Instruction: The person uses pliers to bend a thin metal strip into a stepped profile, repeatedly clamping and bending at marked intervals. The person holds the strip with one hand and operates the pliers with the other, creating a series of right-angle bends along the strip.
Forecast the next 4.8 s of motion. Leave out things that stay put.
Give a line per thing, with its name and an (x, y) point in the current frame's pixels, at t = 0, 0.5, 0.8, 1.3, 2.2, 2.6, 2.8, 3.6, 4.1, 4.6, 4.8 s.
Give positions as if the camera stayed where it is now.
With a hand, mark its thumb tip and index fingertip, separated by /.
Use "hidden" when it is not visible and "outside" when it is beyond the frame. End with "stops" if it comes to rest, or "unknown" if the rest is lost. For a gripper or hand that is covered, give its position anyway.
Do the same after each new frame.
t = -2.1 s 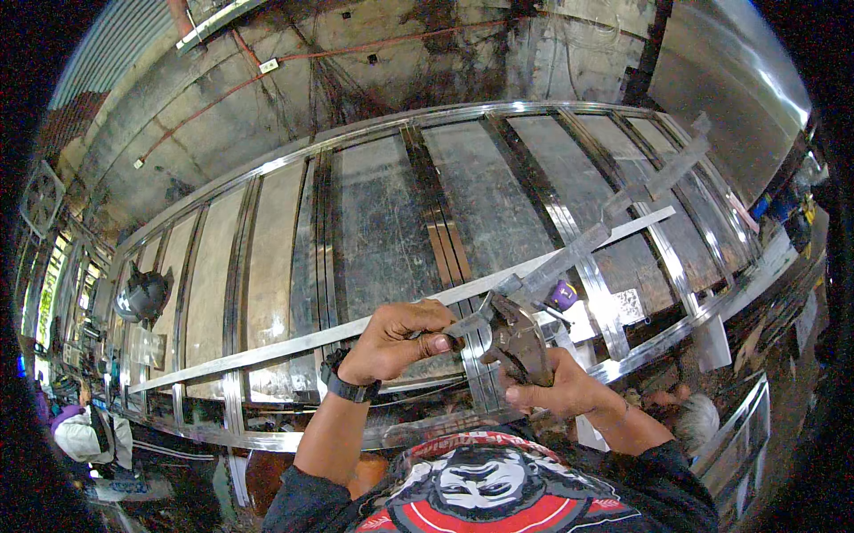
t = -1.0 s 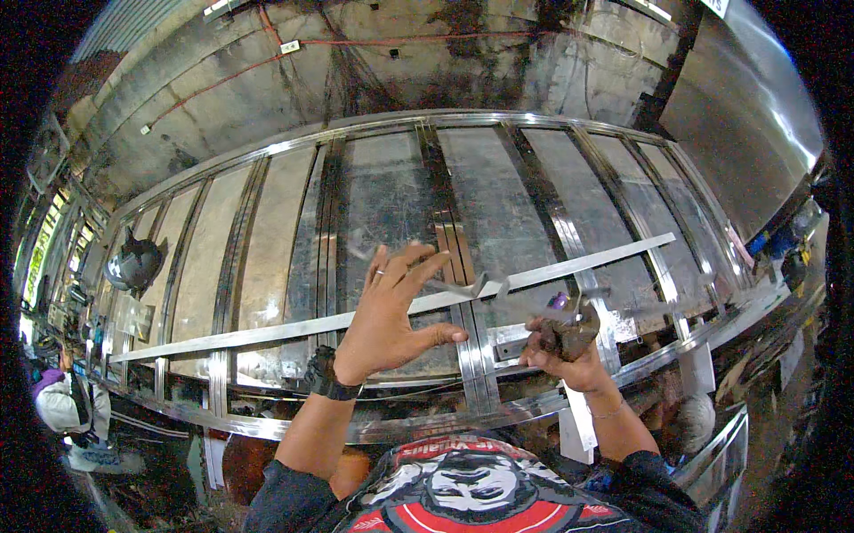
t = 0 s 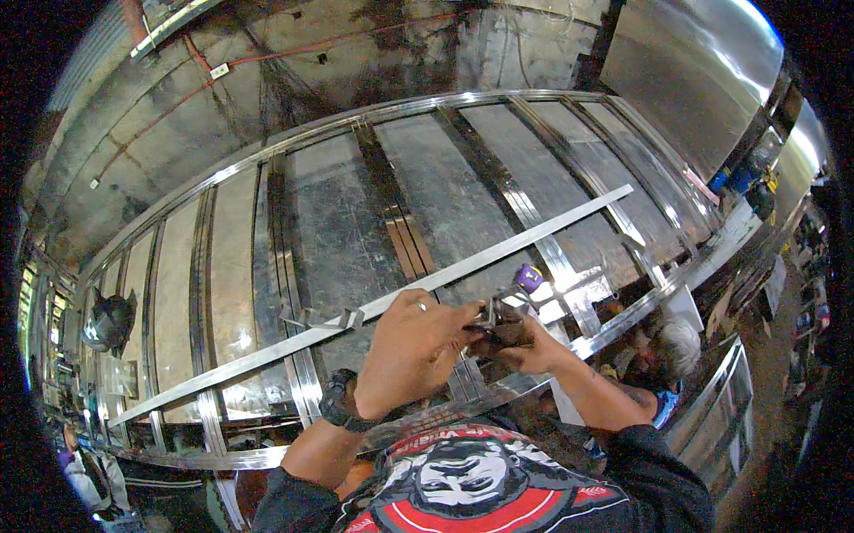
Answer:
thin bent metal strip: (478, 317) (421, 280) (404, 272) (423, 282) (460, 344) (495, 382) (489, 380) (485, 379) (485, 384) (496, 381) (504, 392)
locking pliers: (506, 324) (489, 341) (493, 331) (484, 314) (497, 341) (509, 359) stops
left hand: (469, 344)/(478, 311) (420, 294)/(416, 283) (383, 278)/(386, 304) (400, 286)/(405, 309) (454, 361)/(448, 355) (478, 410)/(479, 391) (478, 410)/(480, 387) (481, 405)/(475, 389) (484, 410)/(475, 401) (498, 412)/(490, 415) (505, 419)/(498, 420)
right hand: (490, 350)/(479, 340) (477, 355)/(468, 359) (485, 348)/(466, 348) (468, 337)/(475, 315) (494, 364)/(480, 319) (504, 380)/(483, 336) (507, 385)/(484, 330) (508, 377)/(487, 335) (509, 383)/(491, 340) (496, 342)/(495, 335) (501, 344)/(503, 339)

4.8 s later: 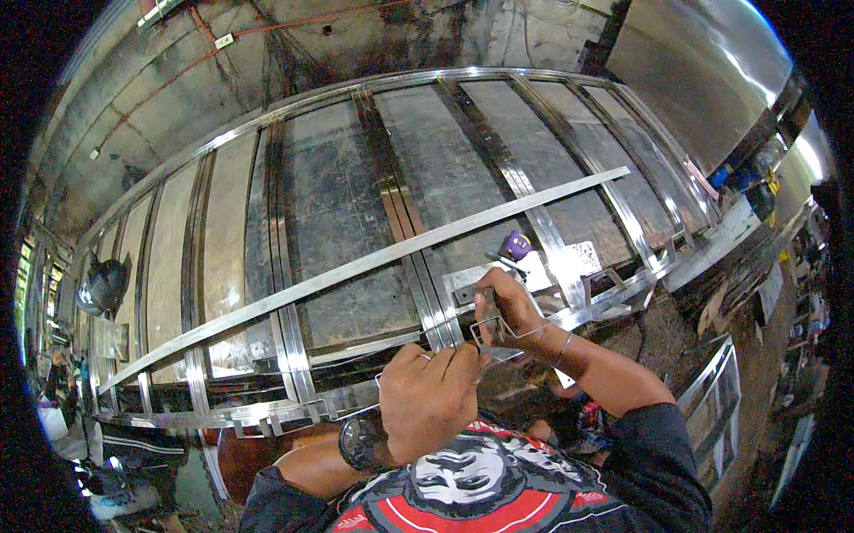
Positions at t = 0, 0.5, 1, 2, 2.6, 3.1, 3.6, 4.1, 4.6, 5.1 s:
thin bent metal strip: (476, 338) (486, 404) (405, 392) (343, 353) (355, 394) (364, 422) (349, 427) (326, 406) (201, 377) (167, 425)
locking pliers: (491, 313) (503, 343) (490, 400) (381, 454) (385, 473) (392, 487) (376, 480) (370, 465) (367, 486) (358, 522)
left hand: (477, 369)/(469, 367) (464, 440)/(478, 427) (412, 427)/(403, 423) (319, 387)/(347, 366) (334, 414)/(352, 390) (341, 422)/(360, 419) (329, 422)/(345, 432) (312, 420)/(331, 424) (204, 384)/(243, 388) (159, 424)/(210, 435)
right hand: (479, 297)/(480, 289) (488, 342)/(488, 326) (469, 423)/(465, 382) (363, 479)/(355, 456) (364, 493)/(367, 479) (372, 510)/(369, 489) (355, 502)/(358, 487) (349, 488)/(353, 474) (351, 516)/(337, 466) outside/(328, 510)

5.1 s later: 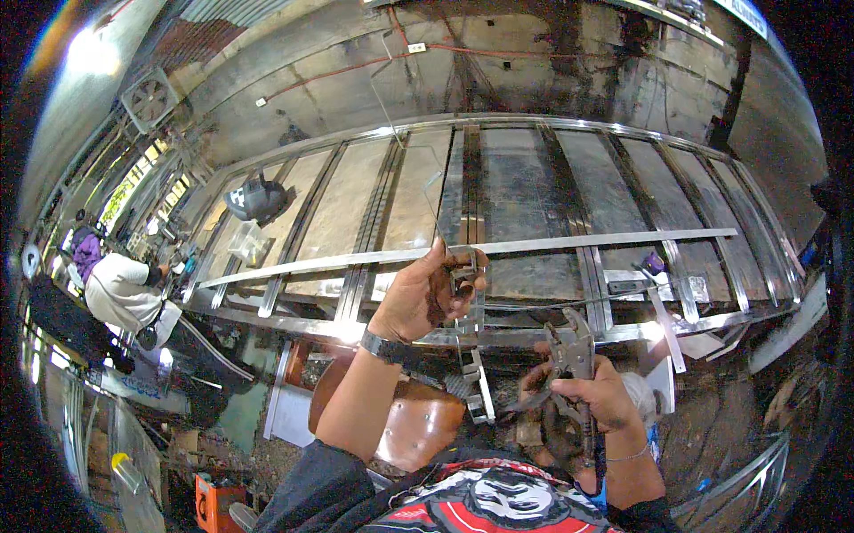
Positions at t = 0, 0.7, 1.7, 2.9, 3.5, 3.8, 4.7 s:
thin bent metal strip: (439, 237) (459, 326) (509, 306) (432, 286) (460, 298) (466, 298) (503, 367)
locking pliers: (574, 362) (548, 356) (551, 281) (525, 325) (524, 340) (523, 341) (551, 354)
left hand: (431, 234)/(480, 257) (449, 313)/(448, 306) (501, 355)/(502, 306) (417, 298)/(435, 314) (439, 314)/(455, 292) (447, 318)/(464, 293) (480, 389)/(479, 372)
right hand: (553, 386)/(540, 360) (520, 383)/(518, 354) (511, 291)/(519, 270) (518, 340)/(500, 333) (502, 373)/(501, 331) (510, 372)/(505, 330) (526, 373)/(529, 329)

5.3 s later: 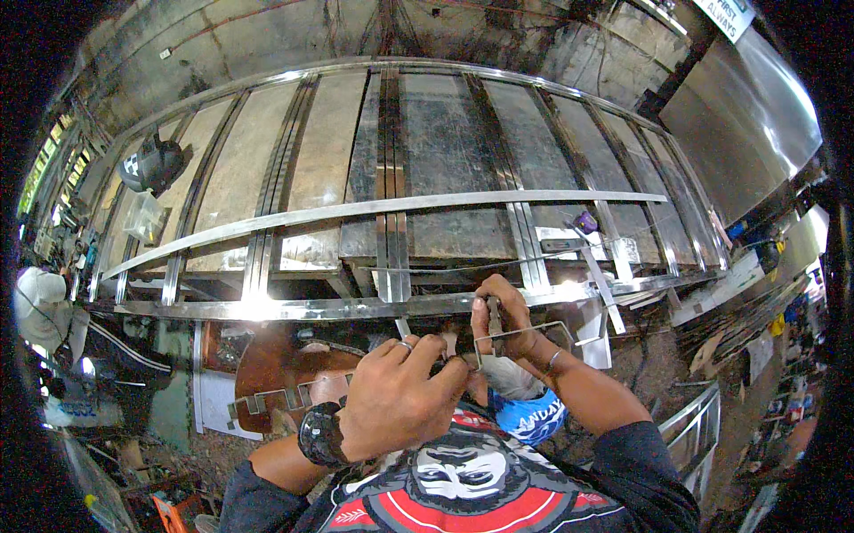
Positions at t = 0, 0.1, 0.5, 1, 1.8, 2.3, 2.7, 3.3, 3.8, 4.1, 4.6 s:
thin bent metal strip: (478, 354) (474, 350) (438, 278) (417, 240) (421, 225) (372, 193) (318, 171) (354, 193) (377, 193) (398, 200) (422, 218)
locking pliers: (495, 324) (492, 317) (500, 302) (518, 314) (466, 323) (481, 317) (436, 309) (441, 308) (468, 301) (461, 308) (475, 308)
left hand: (453, 384)/(455, 369) (452, 380)/(454, 357) (445, 336)/(415, 273) (398, 254)/(414, 233) (411, 237)/(428, 227) (364, 203)/(399, 212) (294, 183)/(328, 166) (364, 232)/(377, 201) (359, 230)/(401, 213) (382, 238)/(412, 222) (399, 254)/(417, 232)
right hand: (476, 304)/(479, 290) (475, 301)/(476, 285) (475, 312)/(472, 287) (489, 331)/(478, 308) (428, 346)/(422, 330) (446, 339)/(441, 318) (398, 332)/(392, 317) (407, 322)/(400, 313) (433, 325)/(408, 313) (427, 331)/(420, 338) (437, 330)/(459, 351)

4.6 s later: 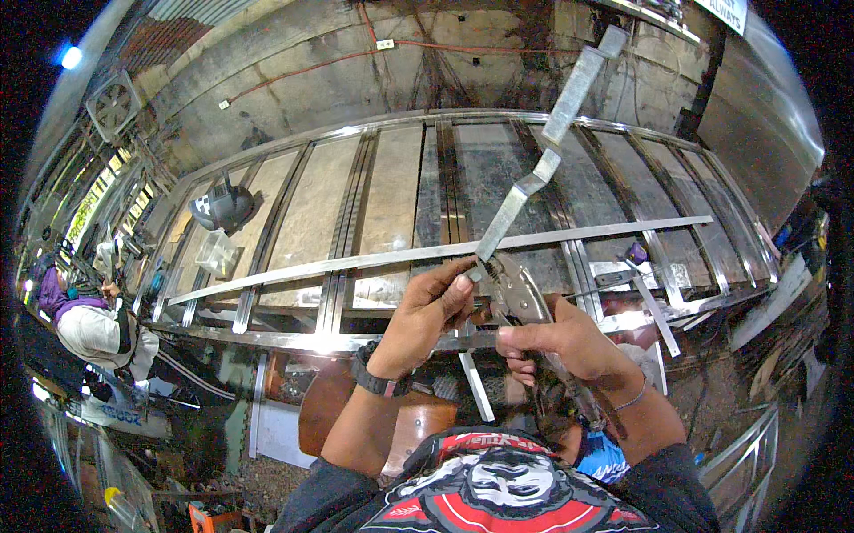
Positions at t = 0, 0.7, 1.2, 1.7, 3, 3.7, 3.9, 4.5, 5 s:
thin bent metal strip: (486, 249) (465, 232) (444, 215) (459, 215) (481, 224) (471, 236) (484, 246) (453, 230) (445, 230)
locking pliers: (528, 314) (534, 308) (539, 312) (513, 306) (505, 324) (499, 342) (507, 337) (549, 310) (584, 307)
left hand: (468, 277)/(482, 262) (451, 258)/(476, 260) (429, 239)/(462, 228) (446, 247)/(471, 234) (476, 234)/(484, 244) (463, 247)/(479, 255) (479, 271)/(481, 253) (452, 251)/(466, 251) (442, 239)/(480, 261)
right hand: (499, 332)/(516, 352) (512, 330)/(484, 321) (521, 326)/(494, 316) (486, 329)/(482, 335) (479, 339)/(485, 342) (471, 354)/(479, 354) (476, 345)/(483, 340) (532, 324)/(508, 313) (574, 323)/(536, 313)

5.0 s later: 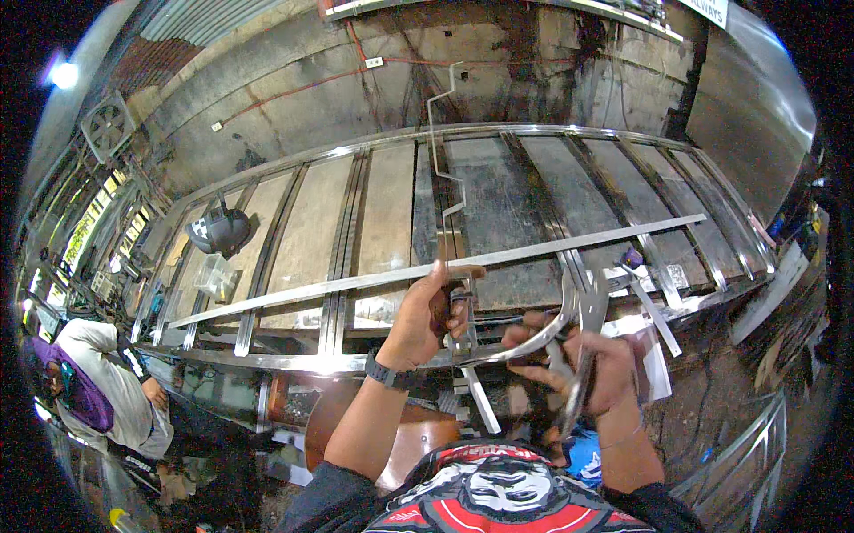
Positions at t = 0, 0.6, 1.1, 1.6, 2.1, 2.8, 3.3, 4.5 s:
thin bent metal strip: (444, 249) (486, 266) (506, 261) (523, 276) (516, 284) (499, 280) (442, 255) (500, 264)
locking pliers: (584, 317) (565, 306) (555, 311) (560, 318) (555, 330) (539, 316) (528, 325) (568, 307)
left hand: (442, 258)/(480, 277) (473, 282)/(496, 298) (484, 288)/(501, 303) (495, 292)/(504, 315) (490, 300)/(509, 322) (473, 289)/(479, 317) (426, 270)/(454, 296) (480, 273)/(488, 308)
right hand: (575, 333)/(537, 325) (536, 338)/(529, 326) (535, 341)/(533, 335) (538, 353)/(540, 351) (537, 375)/(519, 357) (519, 340)/(537, 348) (514, 348)/(506, 340) (550, 325)/(549, 310)

